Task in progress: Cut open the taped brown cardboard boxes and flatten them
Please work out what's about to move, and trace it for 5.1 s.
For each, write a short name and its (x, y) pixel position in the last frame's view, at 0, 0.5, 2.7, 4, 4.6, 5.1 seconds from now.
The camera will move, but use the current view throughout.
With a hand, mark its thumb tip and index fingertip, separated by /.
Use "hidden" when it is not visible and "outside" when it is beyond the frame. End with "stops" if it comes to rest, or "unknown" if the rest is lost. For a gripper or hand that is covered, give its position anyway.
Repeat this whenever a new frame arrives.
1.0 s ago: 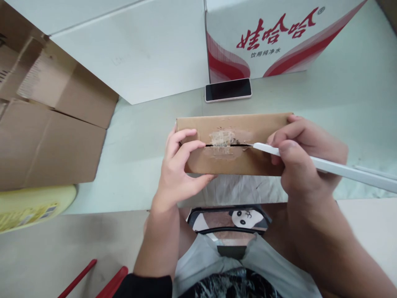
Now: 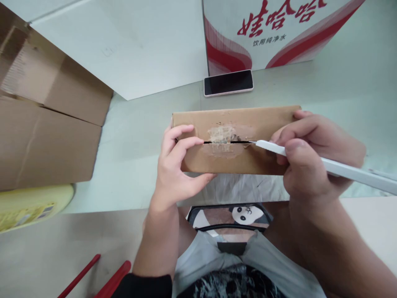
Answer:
small brown cardboard box: (234, 142) (234, 141) (236, 139) (224, 139) (220, 141) (221, 142)
white utility knife: (329, 166) (327, 166) (340, 146) (335, 172) (323, 187) (324, 186)
left hand: (216, 170)/(203, 145) (216, 170)/(203, 145) (212, 168)/(195, 151) (195, 178)/(197, 150) (202, 177)/(197, 146) (199, 179)/(195, 145)
right hand: (286, 146)/(281, 158) (287, 146)/(281, 158) (307, 135)/(283, 140) (277, 162)/(283, 156) (259, 167)/(289, 175) (260, 168)/(291, 174)

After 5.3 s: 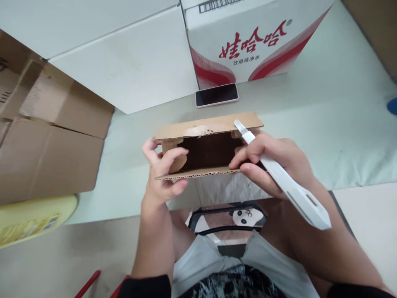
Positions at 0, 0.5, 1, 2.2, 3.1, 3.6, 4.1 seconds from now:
white utility knife: (280, 175) (270, 178) (269, 179) (269, 171) stops
left hand: (187, 185)/(187, 154) (187, 185)/(181, 154) (187, 185)/(183, 155) (185, 180)/(188, 157) (186, 176)/(189, 157) stops
right hand: (237, 163)/(259, 168) (231, 181)/(246, 168) (234, 188)/(245, 168) (230, 173)/(245, 159) (229, 169)/(248, 159) stops

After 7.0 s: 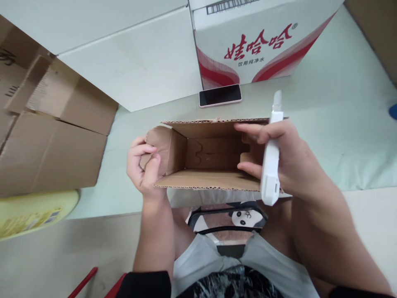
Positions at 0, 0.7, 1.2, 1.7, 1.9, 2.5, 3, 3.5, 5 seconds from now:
small brown cardboard box: (214, 155) (215, 160) (215, 160) (216, 159) (219, 159) (219, 159) (223, 156) (223, 148) (201, 134)
white utility knife: (272, 151) (255, 167) (252, 164) (265, 168) (277, 168) (252, 162) (266, 156) (318, 152) (269, 124)
left hand: (158, 157)/(153, 154) (161, 158)/(158, 159) (161, 156)/(157, 157) (160, 157)/(157, 158) (160, 157)/(156, 157) (161, 158)/(157, 155) (157, 153)/(160, 155) (168, 150)/(156, 144) (157, 144)/(138, 132)
right hand: (240, 164)/(255, 147) (237, 163)/(242, 159) (233, 166)/(241, 159) (236, 170)/(248, 159) (244, 170)/(259, 159) (238, 165)/(244, 158) (241, 159)/(253, 154) (285, 133)/(303, 143) (245, 134)/(246, 124)

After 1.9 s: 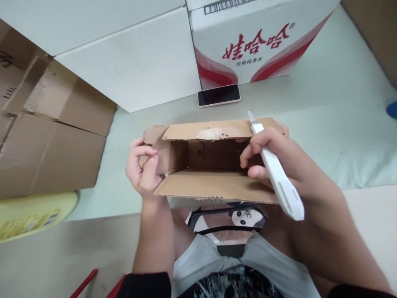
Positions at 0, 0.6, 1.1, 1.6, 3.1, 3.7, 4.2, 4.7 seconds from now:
small brown cardboard box: (217, 159) (218, 159) (221, 156) (222, 148) (199, 134) (199, 133) (207, 147) (223, 150)
white utility knife: (275, 167) (251, 161) (265, 155) (316, 151) (267, 123) (261, 130) (273, 142) (285, 132)
left hand: (158, 157)/(154, 157) (159, 158)/(155, 156) (156, 153)/(158, 156) (166, 151)/(154, 144) (156, 145)/(136, 133) (150, 142)/(137, 141) (179, 161)/(157, 145) (192, 176)/(183, 169)
right hand: (242, 170)/(257, 158) (237, 165)/(242, 158) (239, 159)/(251, 154) (283, 132)/(300, 142) (243, 134)/(244, 123) (240, 136)/(244, 131) (244, 145)/(257, 140) (253, 148)/(265, 135)

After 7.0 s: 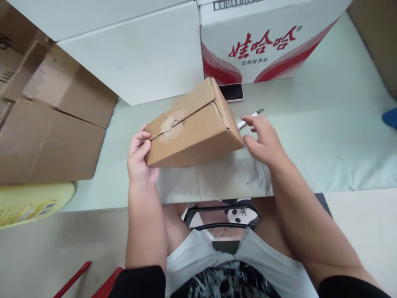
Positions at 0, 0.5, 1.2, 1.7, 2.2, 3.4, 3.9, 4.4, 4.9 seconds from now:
small brown cardboard box: (194, 128) (198, 122) (197, 150) (196, 150) (200, 152) (211, 157) (180, 154) (189, 140) (193, 138)
white utility knife: (248, 119) (247, 119) (246, 120) (246, 129) (286, 117) (283, 161) (232, 138) (229, 139) (229, 139)
left hand: (149, 142)/(147, 139) (177, 134)/(183, 138) (179, 149)/(179, 132) (184, 157)/(192, 132) (194, 161)/(200, 146) (202, 164)/(205, 144) (154, 142)/(152, 146) unknown
right hand: (245, 137)/(241, 119) (224, 158)/(235, 95) (218, 147)/(205, 132) (238, 138)/(233, 134) (287, 100)/(274, 107) (247, 151)/(241, 165) (242, 137)/(234, 126) (214, 166)/(204, 133) (206, 184)/(203, 154)

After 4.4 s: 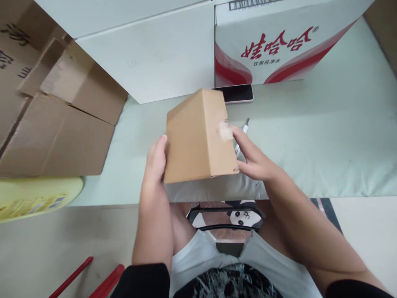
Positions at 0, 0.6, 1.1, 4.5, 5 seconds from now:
small brown cardboard box: (200, 138) (205, 136) (180, 125) outside hidden
right hand: (226, 165)/(216, 132) (216, 183)/(212, 153) (232, 143)/(243, 135) outside unknown

